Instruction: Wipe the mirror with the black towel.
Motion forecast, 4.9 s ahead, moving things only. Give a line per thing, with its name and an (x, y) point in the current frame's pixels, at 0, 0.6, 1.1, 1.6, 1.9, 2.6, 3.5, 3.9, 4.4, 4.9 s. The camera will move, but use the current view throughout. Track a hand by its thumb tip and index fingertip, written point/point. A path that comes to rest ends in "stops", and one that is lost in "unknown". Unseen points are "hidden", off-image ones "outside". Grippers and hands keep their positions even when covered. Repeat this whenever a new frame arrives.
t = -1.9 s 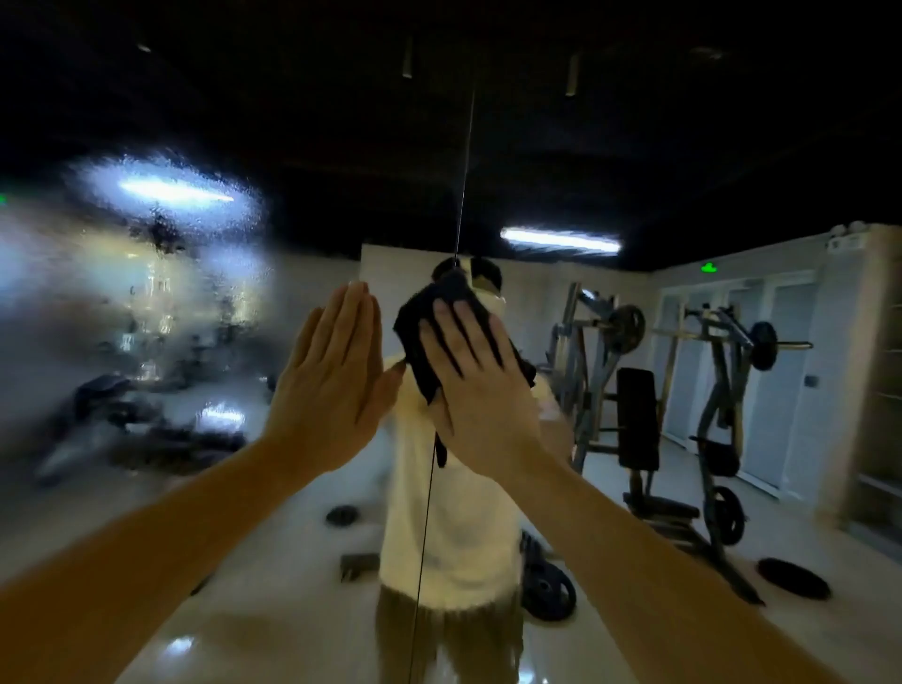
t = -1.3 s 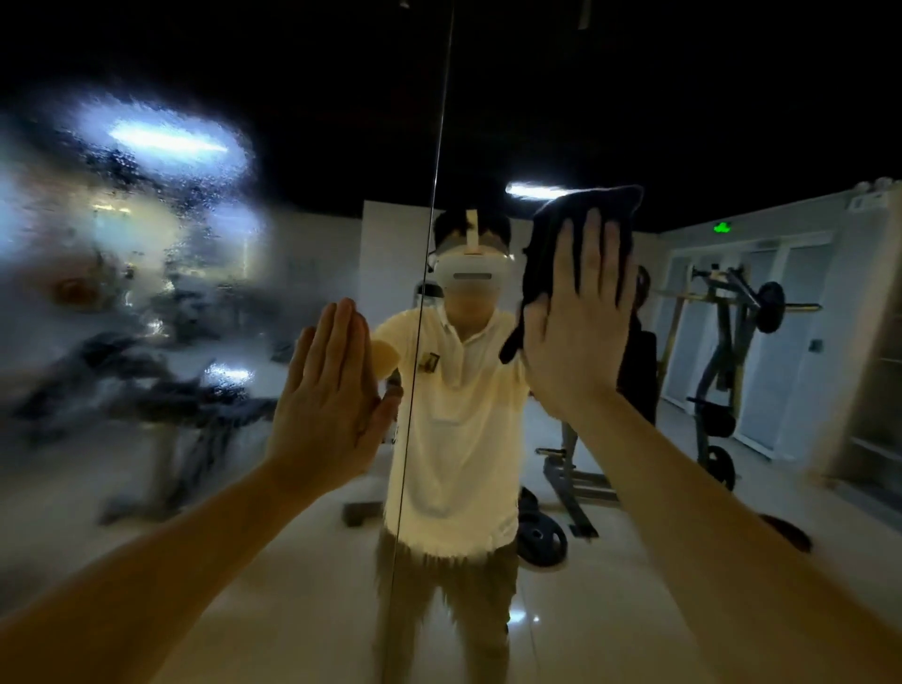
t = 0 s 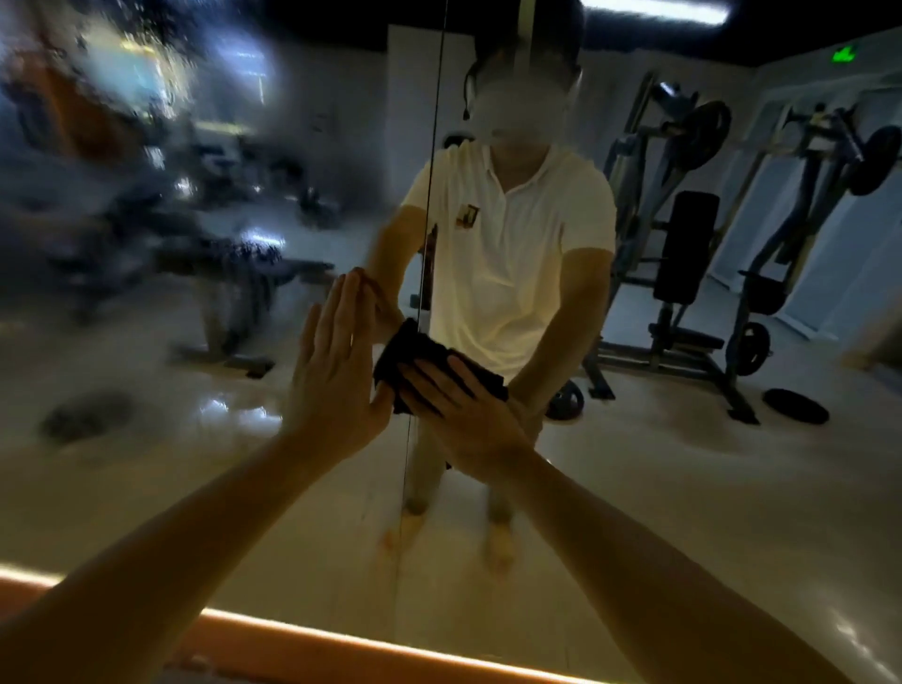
black towel: (434, 369) (614, 362) (567, 458) (404, 446) (390, 400) outside outside outside (304, 39) (306, 162)
left hand: (391, 358)/(355, 286) (416, 421)/(351, 352) (412, 417)/(349, 354) (345, 430)/(345, 353) (316, 376)/(313, 298) (286, 119)/outside (237, 126)/(209, 3) (177, 56)/outside (161, 77)/outside (227, 230)/(166, 111)
right hand: (432, 404)/(406, 369) (596, 391)/(616, 342) (550, 485)/(554, 445) (402, 474)/(378, 446) (400, 428)/(368, 399) (418, 29)/outside outside (218, 23)/outside (281, 98)/outside (306, 202)/(279, 136)

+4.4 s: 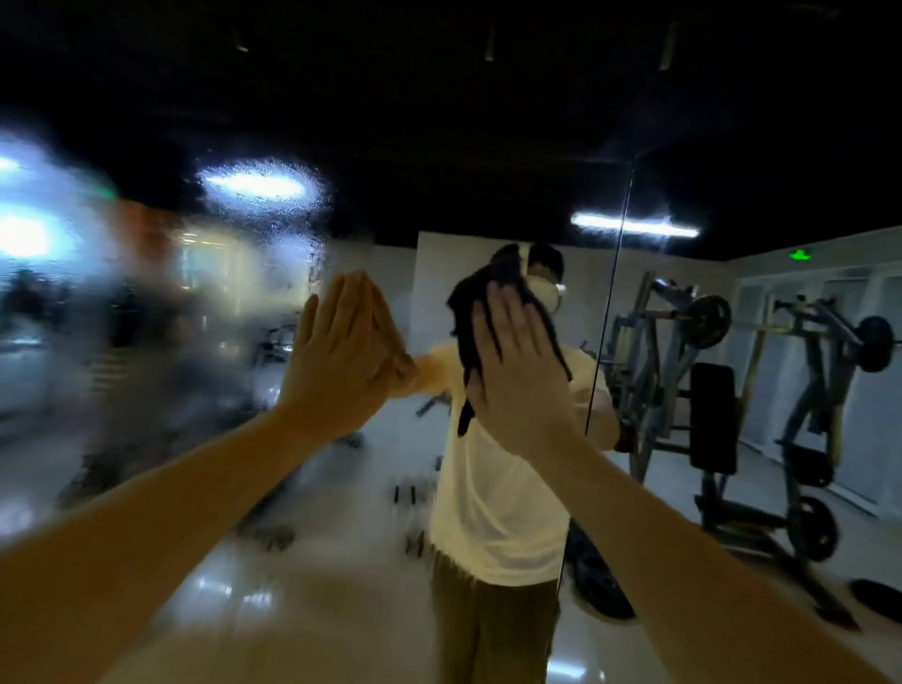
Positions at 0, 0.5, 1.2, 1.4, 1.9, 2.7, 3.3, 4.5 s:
black towel: (500, 324) (485, 400) (443, 556) (435, 611) (418, 593) (397, 397) (410, 364) (468, 280)
left hand: (395, 347)/(362, 286) (398, 446)/(382, 363) (375, 583)/(376, 504) (367, 620)/(367, 545) (344, 622)/(347, 537) (334, 433)/(339, 369) (390, 311)/(391, 316) (498, 233)/(453, 222)
right hand: (476, 359)/(485, 297) (482, 431)/(466, 382) (443, 595)/(420, 543) (440, 652)/(406, 608) (436, 624)/(399, 588) (388, 426)/(373, 397) (446, 329)/(422, 322) (473, 286)/(480, 261)

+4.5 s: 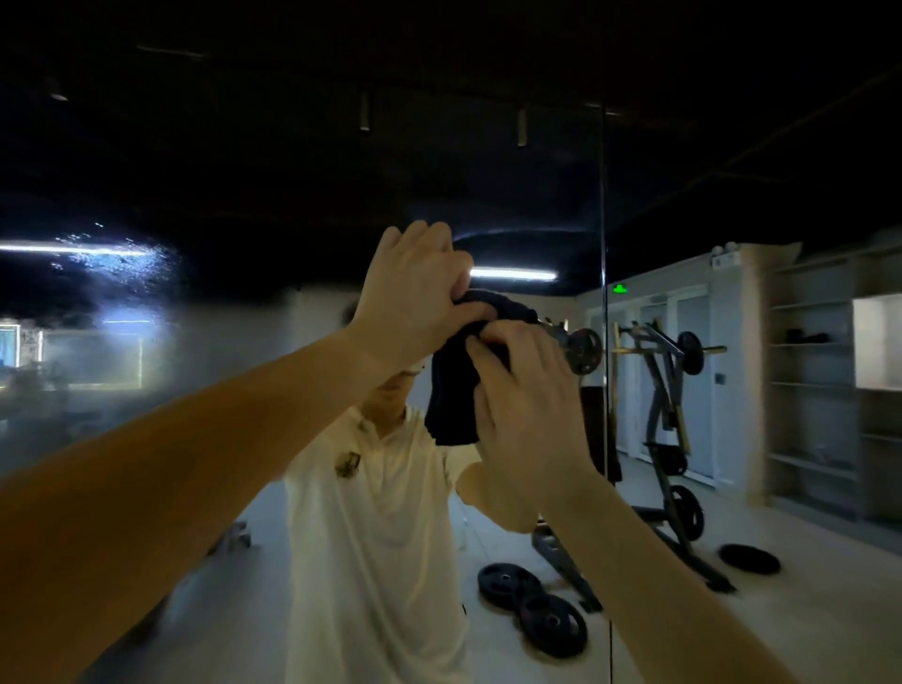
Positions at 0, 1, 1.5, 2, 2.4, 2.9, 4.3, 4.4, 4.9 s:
black towel: (476, 360) (399, 307) (341, 297) (488, 314) (386, 305) (159, 371) (119, 526) (161, 538) (490, 530)
left hand: (497, 306)/(451, 298) (229, 335)/(220, 305) (200, 386)/(128, 312) (211, 385)/(133, 313) (209, 384)/(139, 315) (21, 440)/outside (5, 597)/outside (43, 601)/(12, 510) (172, 592)/(102, 512)
right hand: (492, 366)/(487, 338) (337, 309)/(390, 252) (301, 304)/(318, 238) (464, 306)/(504, 259) (357, 306)/(389, 250) (109, 383)/(117, 314) (88, 554)/(76, 481) (141, 561)/(119, 492) (469, 532)/(502, 474)

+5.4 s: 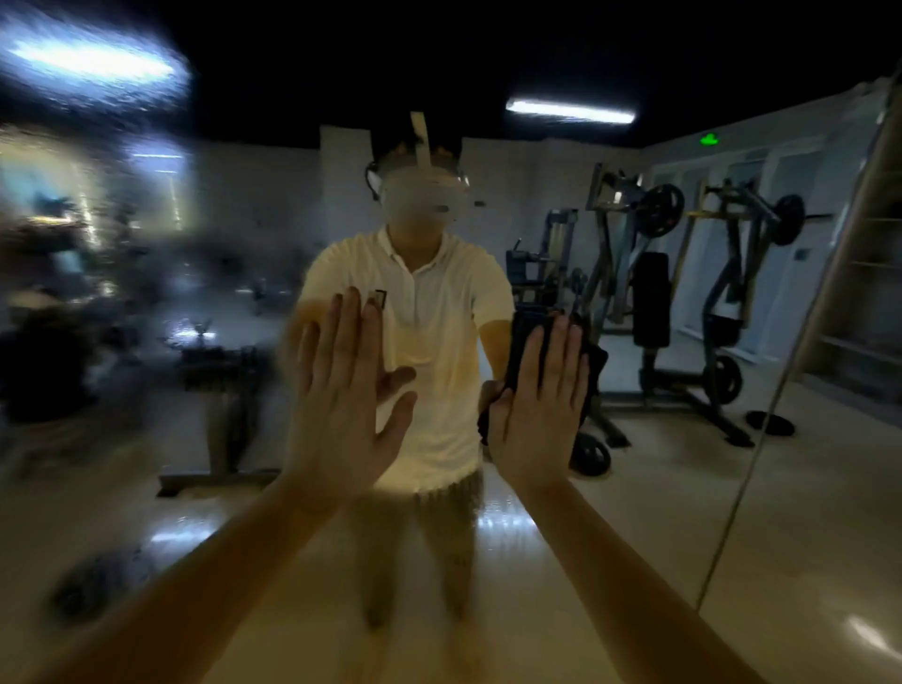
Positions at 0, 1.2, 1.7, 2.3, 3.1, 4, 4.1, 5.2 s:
black towel: (547, 367) (624, 469) (393, 485) (574, 529) (434, 539) (348, 280) (316, 286) (338, 89)
left hand: (408, 378)/(362, 306) (409, 471)/(351, 411) (321, 539)/(294, 466) (402, 537)/(329, 481) (322, 564)/(294, 485) (245, 365)/(185, 277) (226, 359)/(182, 274) (194, 151)/(124, 40)
right hand: (517, 375)/(543, 327) (608, 484)/(642, 437) (370, 504)/(366, 452) (562, 544)/(587, 499) (409, 551)/(429, 504) (302, 296)/(317, 216) (288, 315)/(267, 231) (308, 145)/(278, 36)

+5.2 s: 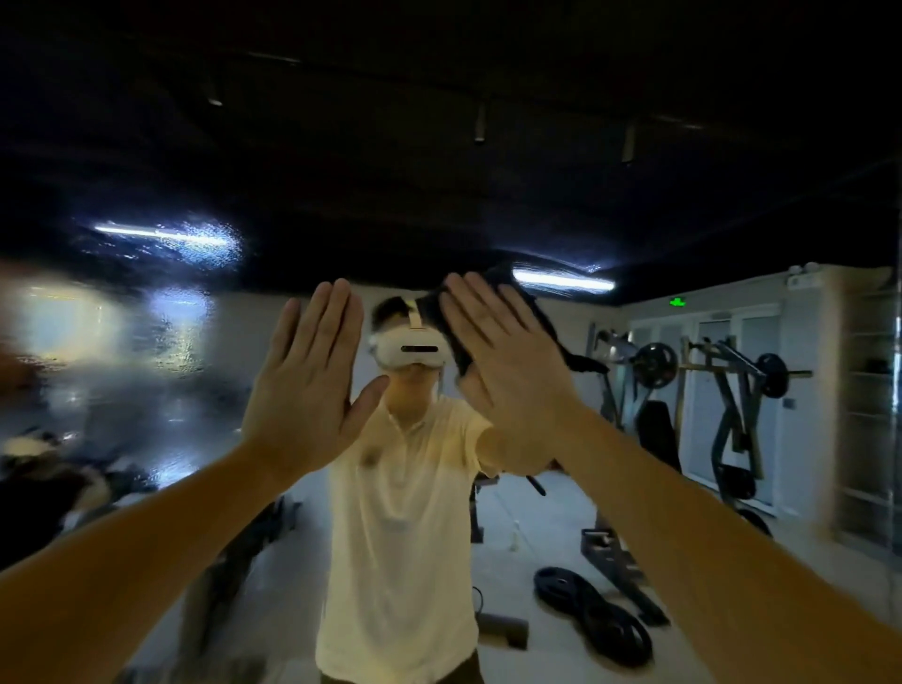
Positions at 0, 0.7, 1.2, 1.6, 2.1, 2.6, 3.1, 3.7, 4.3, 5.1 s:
black towel: (493, 324) (433, 282) (435, 312) (600, 379) (337, 421) (493, 476) (547, 553) (258, 577) outside outside
left hand: (383, 368)/(348, 294) (296, 358)/(256, 291) (314, 387)/(279, 320) (330, 391)/(286, 322) (220, 475)/(199, 406) (310, 564)/(249, 479) (319, 591)/(246, 482) (155, 671)/(114, 562) outside/(167, 600) outside/(183, 683)
right hand: (463, 360)/(454, 290) (380, 285)/(413, 228) (400, 333)/(398, 268) (574, 374)/(615, 334) (301, 446)/(306, 379) (458, 497)/(463, 435) (514, 551)/(545, 503) (209, 591)/(237, 525) outside/(533, 658) outside

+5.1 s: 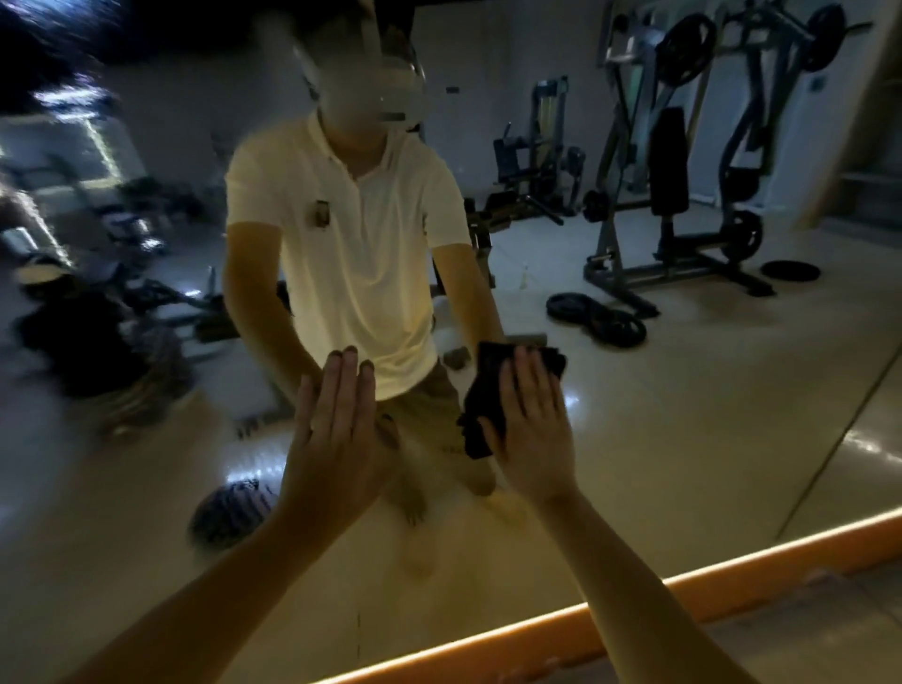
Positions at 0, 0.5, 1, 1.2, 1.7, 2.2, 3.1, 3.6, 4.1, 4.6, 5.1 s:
black towel: (510, 392) (528, 417) (345, 359) (336, 272) outside outside outside outside outside outside outside
left hand: (392, 443)/(359, 362) (384, 438)/(355, 364) (269, 405)/(214, 318) (247, 331)/(175, 245) outside outside outside outside outside outside outside
right hand: (484, 406)/(512, 354) (501, 426)/(545, 385) (316, 385)/(313, 318) (307, 301)/(299, 213) outside outside outside outside outside outside outside

